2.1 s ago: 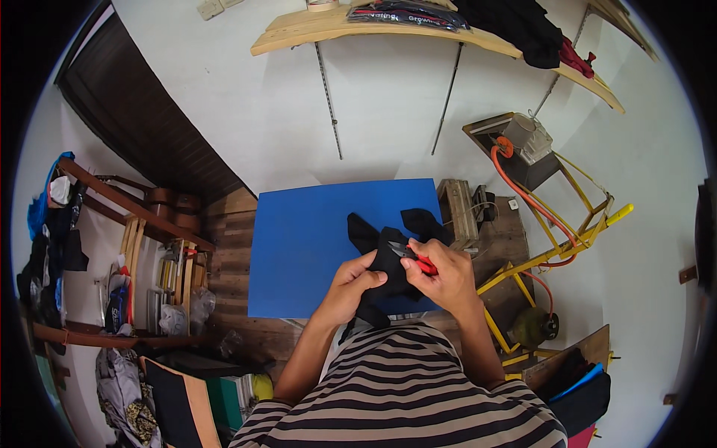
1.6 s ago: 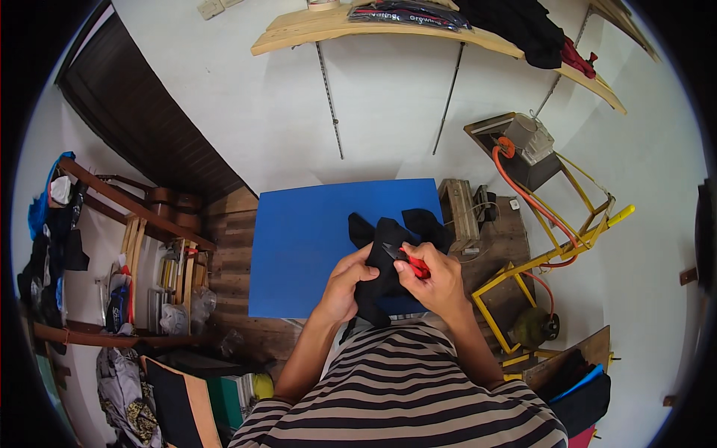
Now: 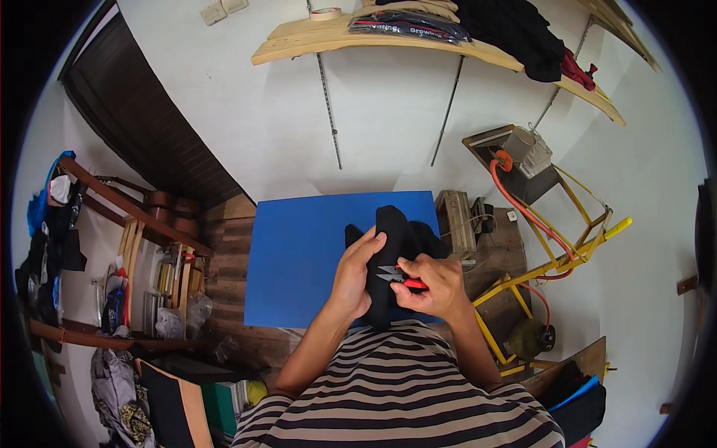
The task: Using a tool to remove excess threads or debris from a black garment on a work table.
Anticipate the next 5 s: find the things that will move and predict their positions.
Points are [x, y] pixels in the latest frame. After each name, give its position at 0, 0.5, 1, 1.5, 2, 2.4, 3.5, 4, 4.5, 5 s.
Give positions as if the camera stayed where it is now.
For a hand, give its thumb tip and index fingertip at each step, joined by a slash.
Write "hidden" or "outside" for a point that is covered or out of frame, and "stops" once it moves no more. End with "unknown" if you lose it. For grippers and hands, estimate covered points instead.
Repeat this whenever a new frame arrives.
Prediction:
black garment: [392, 255] [402, 275] [411, 265] [387, 271] [377, 274] [382, 272] [390, 265] [399, 265] [396, 267] [392, 270]
red-handled thread snips: [403, 280] [440, 242] [471, 217] [427, 211] [405, 251] [409, 253] [408, 258] [442, 229] [432, 228] [417, 249]
left hand: [381, 235]/[396, 226] [398, 256]/[414, 244] [378, 291]/[375, 289] [335, 296]/[361, 283] [336, 286]/[363, 271] [350, 284]/[374, 272] [365, 268]/[389, 257] [371, 265]/[393, 259] [369, 264]/[388, 252] [365, 262]/[388, 248]
right hand: [397, 281]/[404, 265] [422, 240]/[425, 222] [451, 214]/[452, 219] [413, 208]/[417, 210] [397, 255]/[408, 243] [399, 258]/[415, 250] [398, 263]/[412, 251] [423, 224]/[427, 234] [422, 230]/[431, 227] [405, 251]/[421, 243]

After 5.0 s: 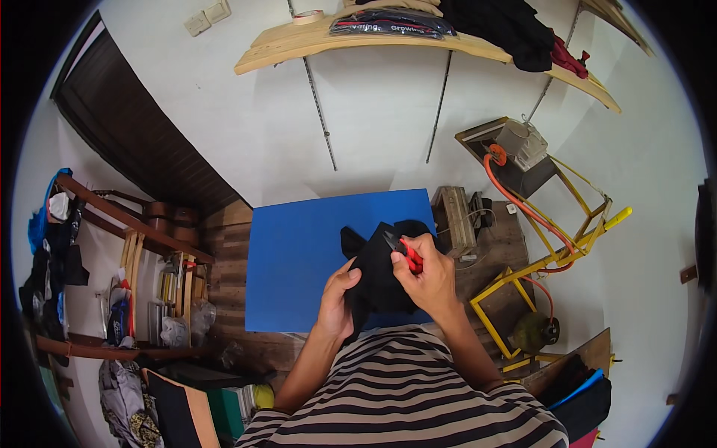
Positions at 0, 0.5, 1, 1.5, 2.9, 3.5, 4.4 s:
black garment: [381, 274] [374, 277] [373, 274] [374, 274] [363, 277] [362, 273] [362, 266]
red-handled thread snips: [407, 252] [399, 259] [395, 269] [399, 264] [387, 256] [380, 258] [405, 226]
left hand: [353, 268]/[377, 252] [354, 274]/[377, 254] [357, 273]/[382, 256] [353, 277]/[380, 259] [335, 274]/[361, 255] unknown
right hand: [394, 255]/[410, 246] [385, 264]/[403, 254] [381, 274]/[397, 264] [386, 272]/[398, 259] [374, 261]/[393, 251] [366, 262]/[387, 256] [386, 225]/[392, 239]

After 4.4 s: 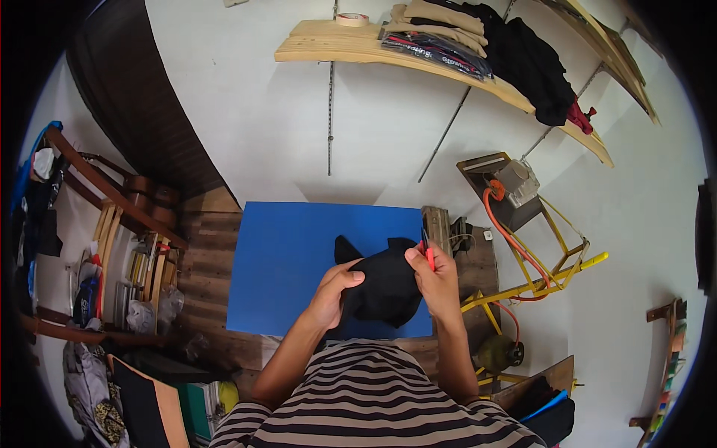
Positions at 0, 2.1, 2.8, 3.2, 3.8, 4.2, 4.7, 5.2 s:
black garment: [384, 284] [363, 234] [360, 249] [358, 271] [355, 267] [351, 269] [356, 274] [333, 267]
red-handled thread snips: [429, 252] [370, 245] [355, 271] [389, 236] [411, 233] [415, 237] [407, 226] [360, 256]
left hand: [359, 276]/[383, 264] [334, 232]/[363, 227] [322, 248]/[354, 238] [324, 257]/[356, 254] [312, 275]/[322, 270] [281, 252]/[301, 269] [293, 277]/[320, 267] [284, 256]/[329, 239]
right hand: [412, 249]/[414, 262] [358, 246]/[376, 242] [347, 270]/[357, 271] [378, 241]/[386, 236] [394, 224]/[395, 241] [397, 226]/[401, 247] [392, 216]/[397, 236] [346, 259]/[364, 250]

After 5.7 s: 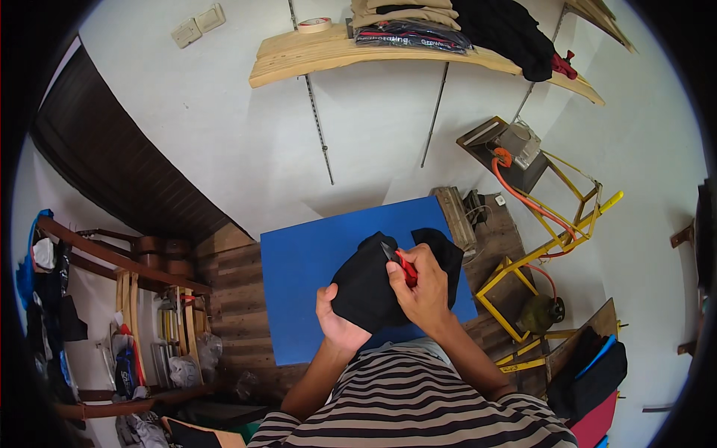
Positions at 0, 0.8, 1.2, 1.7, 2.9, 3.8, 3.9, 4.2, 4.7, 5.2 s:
black garment: [374, 284] [381, 278] [383, 277] [384, 278] [392, 264] [391, 271] [391, 271] [392, 276] [399, 290] [399, 295]
red-handled thread snips: [401, 263] [403, 266] [402, 272] [399, 276] [394, 287] [412, 300] [412, 300] [414, 294] [424, 290] [422, 284]
left hand: [327, 283]/[369, 255] [346, 279]/[384, 244] [350, 279]/[386, 241] [352, 283]/[388, 242] [359, 292]/[387, 265] [369, 277]/[376, 243] [370, 276]/[384, 247] [384, 279]/[387, 291] [385, 282]/[382, 287] [384, 274]/[380, 291]
right hand: [388, 267]/[405, 256] [390, 271]/[409, 261] [389, 276]/[407, 267] [385, 282]/[404, 271] [385, 297]/[396, 284] [401, 304]/[412, 287] [402, 305]/[412, 288] [390, 302]/[407, 282] [399, 299]/[410, 300] [407, 300]/[417, 291]

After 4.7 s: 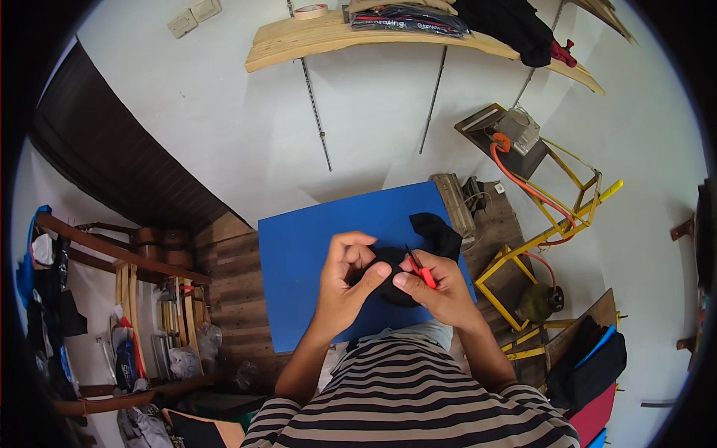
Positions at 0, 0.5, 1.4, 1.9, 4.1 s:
left hand: [381, 260]/[378, 266] [380, 252]/[376, 270] [384, 250]/[365, 276] [385, 249]/[369, 272] unknown
right hand: [396, 278]/[407, 280] [403, 279]/[414, 271] [405, 289]/[427, 276] [407, 291]/[429, 279] [411, 284]/[428, 274]

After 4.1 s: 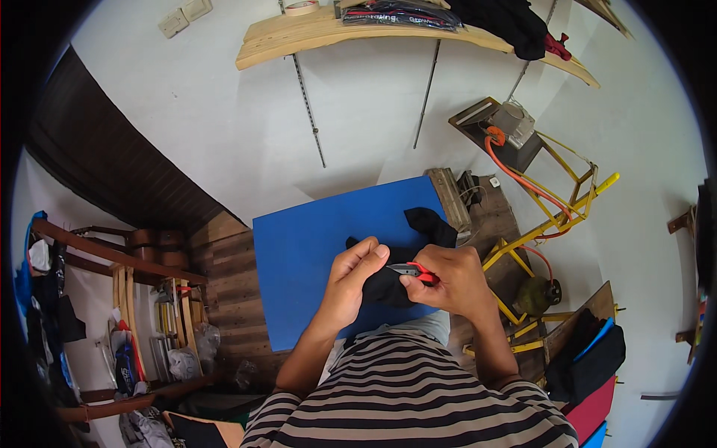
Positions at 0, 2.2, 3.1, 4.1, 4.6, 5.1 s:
black garment: hidden [393, 273] [400, 284] [430, 271] [408, 274] [389, 291]
red-handled thread snips: [414, 271] [433, 259] [424, 261] [575, 194] [534, 189] [410, 242]
right hand: [406, 280]/[423, 269] [418, 267]/[433, 255] [394, 268]/[400, 261] [565, 206]/[553, 195] [517, 194]/[513, 189] [387, 257]/[390, 253]

